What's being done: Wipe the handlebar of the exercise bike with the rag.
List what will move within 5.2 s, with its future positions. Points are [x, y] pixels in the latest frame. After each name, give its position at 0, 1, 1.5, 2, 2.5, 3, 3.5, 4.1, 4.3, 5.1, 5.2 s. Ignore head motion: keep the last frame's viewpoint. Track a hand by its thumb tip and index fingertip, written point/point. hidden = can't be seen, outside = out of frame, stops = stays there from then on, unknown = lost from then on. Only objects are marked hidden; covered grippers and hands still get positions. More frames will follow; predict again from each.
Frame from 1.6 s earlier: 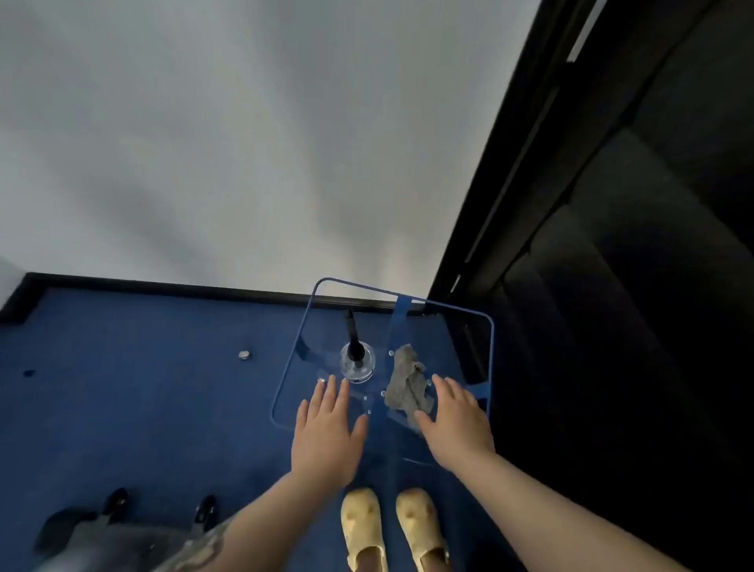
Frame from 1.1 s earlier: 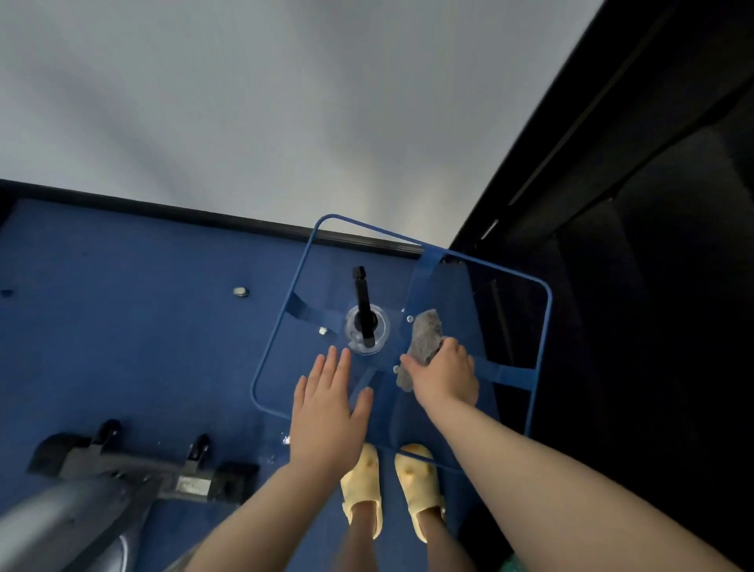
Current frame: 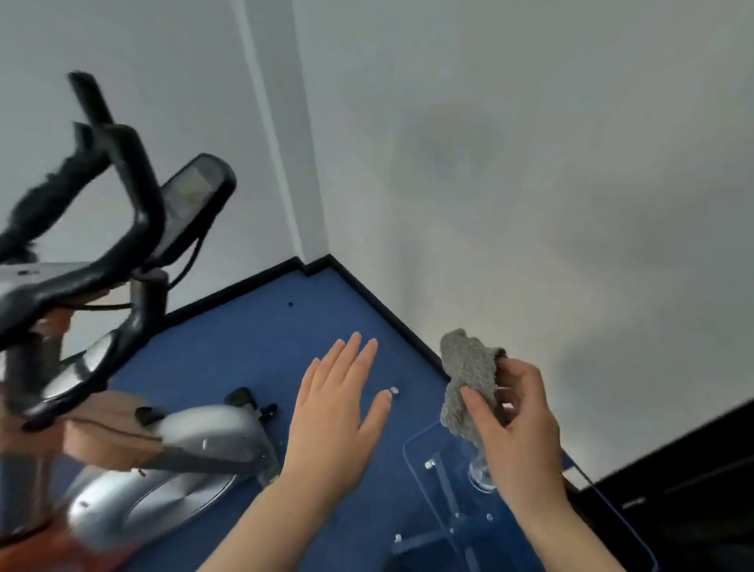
gray rag: [468, 382] outside outside outside outside outside outside outside outside outside outside
left hand: [384, 391]/[371, 329] outside outside outside outside outside outside outside outside outside outside
right hand: [466, 394]/[483, 371] outside outside outside outside outside outside outside outside outside outside

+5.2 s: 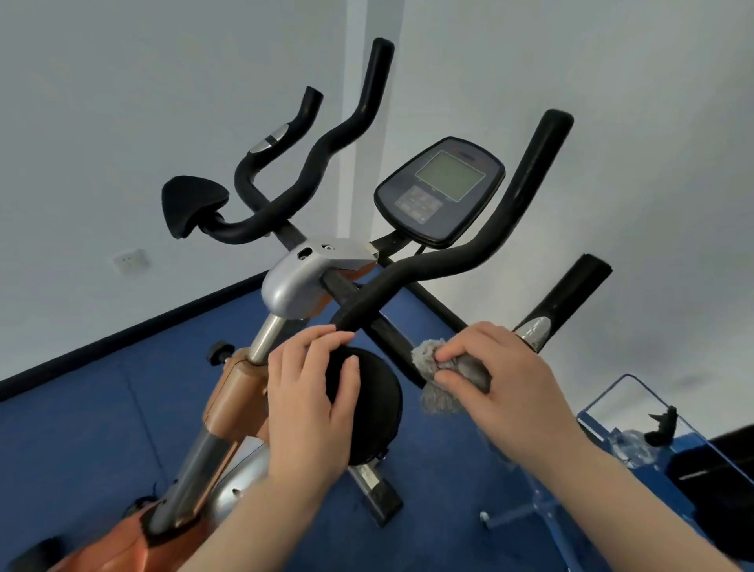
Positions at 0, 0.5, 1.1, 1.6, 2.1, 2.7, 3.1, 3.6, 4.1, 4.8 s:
gray rag: [438, 372] [412, 358] [400, 345] [427, 363] [533, 326] [484, 368] [552, 342] [591, 309] [553, 341] [438, 362]
left hand: [351, 359]/[352, 334] [346, 358]/[347, 332] [347, 333]/[358, 316] [361, 331]/[379, 310] [456, 332]/[466, 327] [450, 336]/[460, 330] [446, 334]/[458, 331] [444, 330]/[455, 325] [445, 330]/[455, 325] [395, 328]/[414, 319]
right hand: [438, 374]/[439, 363] [397, 335]/[404, 327] [389, 353]/[385, 332] [436, 362]/[439, 354] [547, 316]/[544, 299] [481, 360]/[478, 351] [546, 307]/[546, 294] [612, 255]/[617, 242] [588, 302]/[595, 300] [440, 353]/[437, 349]

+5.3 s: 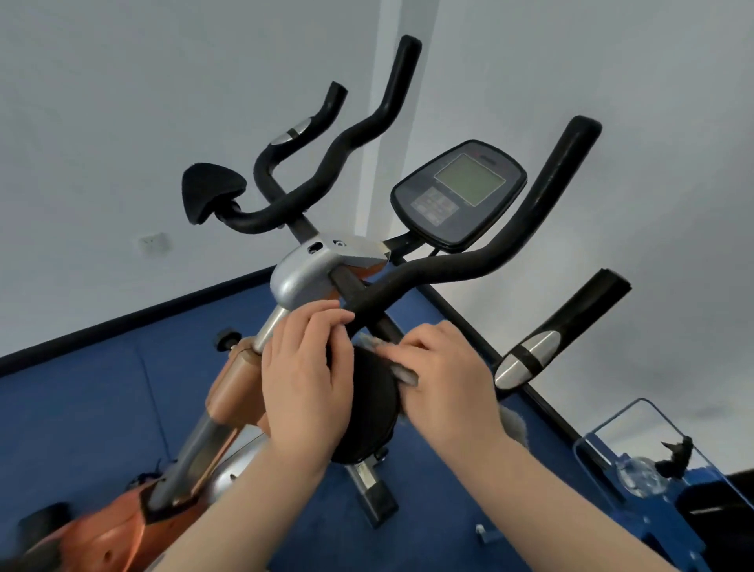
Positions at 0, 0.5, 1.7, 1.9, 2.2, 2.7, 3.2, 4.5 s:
gray rag: [395, 363] [419, 375] [392, 343] [398, 349] [421, 339] [372, 288] [361, 287] [449, 297]
left hand: [339, 327]/[351, 317] [334, 328]/[336, 315] [335, 329]/[342, 320] [335, 329]/[340, 318] [337, 351]/[322, 328] [338, 347]/[327, 339] [351, 326]/[343, 319] [388, 277]/[394, 268]
right hand: [392, 372]/[378, 354] [396, 340]/[426, 356] [378, 329]/[381, 320] [381, 337]/[381, 316] [395, 308]/[392, 272] [386, 293]/[360, 288] [345, 311]/[346, 290] [438, 274]/[427, 261]

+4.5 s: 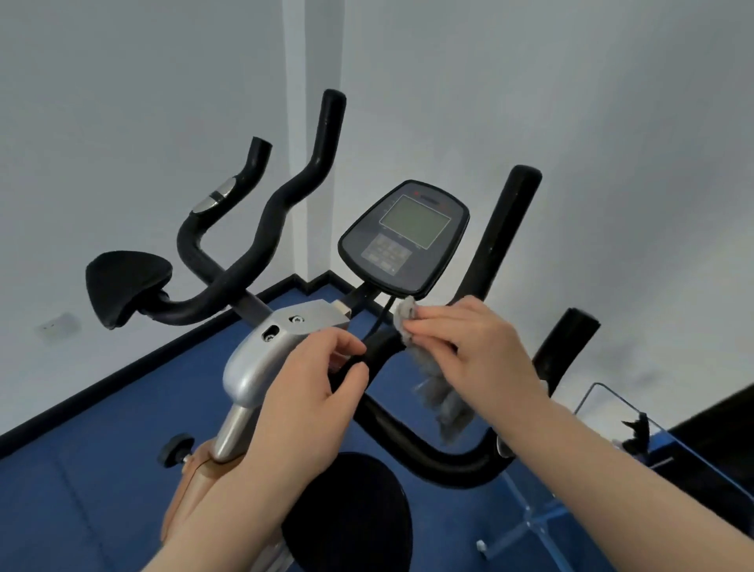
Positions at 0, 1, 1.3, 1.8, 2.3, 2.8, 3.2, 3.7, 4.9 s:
gray rag: [431, 366] [494, 284] [531, 239] [488, 282] [475, 319] [490, 233] [484, 293] [440, 315] [364, 363]
left hand: [365, 362]/[370, 352] [444, 294]/[446, 301] [445, 298]/[446, 303] [443, 300]/[441, 307] [442, 300]/[439, 307] [432, 302]/[431, 309] [423, 306]/[422, 311] [394, 320]/[399, 318] [308, 413]/[322, 405]
right hand: [414, 342]/[400, 330] [483, 273]/[477, 271] [512, 160]/[503, 154] [511, 225]/[509, 222] [488, 274]/[487, 264] [475, 267]/[465, 262] [476, 275]/[474, 263] [435, 317]/[432, 301] [329, 344]/[316, 336]

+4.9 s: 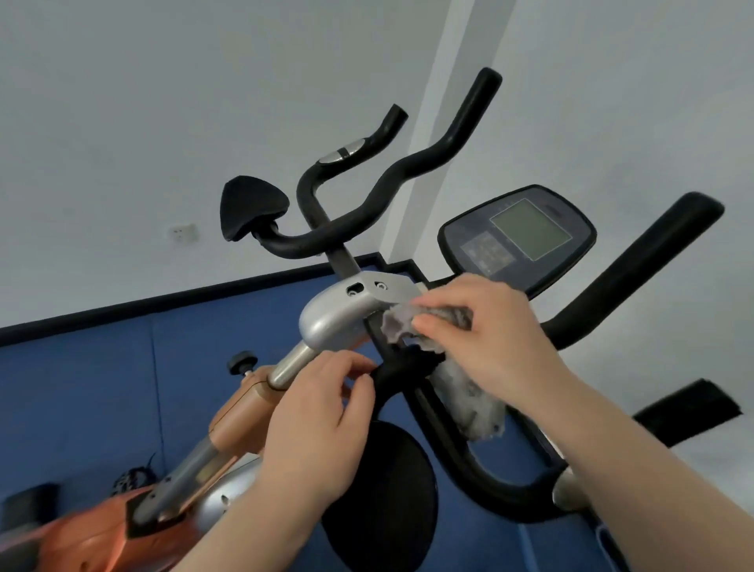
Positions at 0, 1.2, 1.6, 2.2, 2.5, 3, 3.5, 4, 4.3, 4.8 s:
gray rag: [438, 348] [437, 345] [380, 321] [389, 336] [387, 329] [402, 328] [407, 339] [399, 331] [415, 420] outside
left hand: [369, 373]/[384, 371] [371, 376]/[383, 375] [370, 376]/[383, 373] [372, 384]/[384, 376] [370, 381]/[382, 374] [374, 380]/[385, 378] [372, 383]/[384, 378] [362, 386]/[376, 379] [336, 404]/[356, 407] [278, 498]/[314, 467]
right hand: [411, 316]/[400, 305] [386, 320]/[394, 326] [362, 326]/[370, 321] [371, 330]/[371, 329] [366, 314]/[367, 313] [386, 302]/[385, 301] [389, 315]/[390, 317] [392, 320]/[386, 311] [402, 411]/[399, 393] [405, 552]/[407, 524]

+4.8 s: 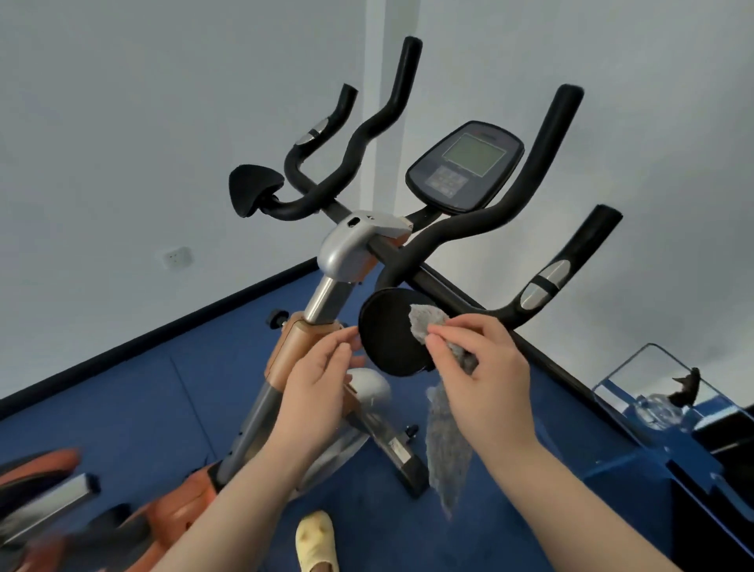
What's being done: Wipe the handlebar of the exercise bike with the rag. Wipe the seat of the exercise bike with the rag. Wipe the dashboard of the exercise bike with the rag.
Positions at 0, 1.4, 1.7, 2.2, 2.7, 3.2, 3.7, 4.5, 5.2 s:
gray rag: [443, 383] outside outside hidden outside outside outside [44, 220] [218, 167]
left hand: [344, 343]/[361, 325] outside unknown
right hand: [432, 339]/[429, 328] outside unknown

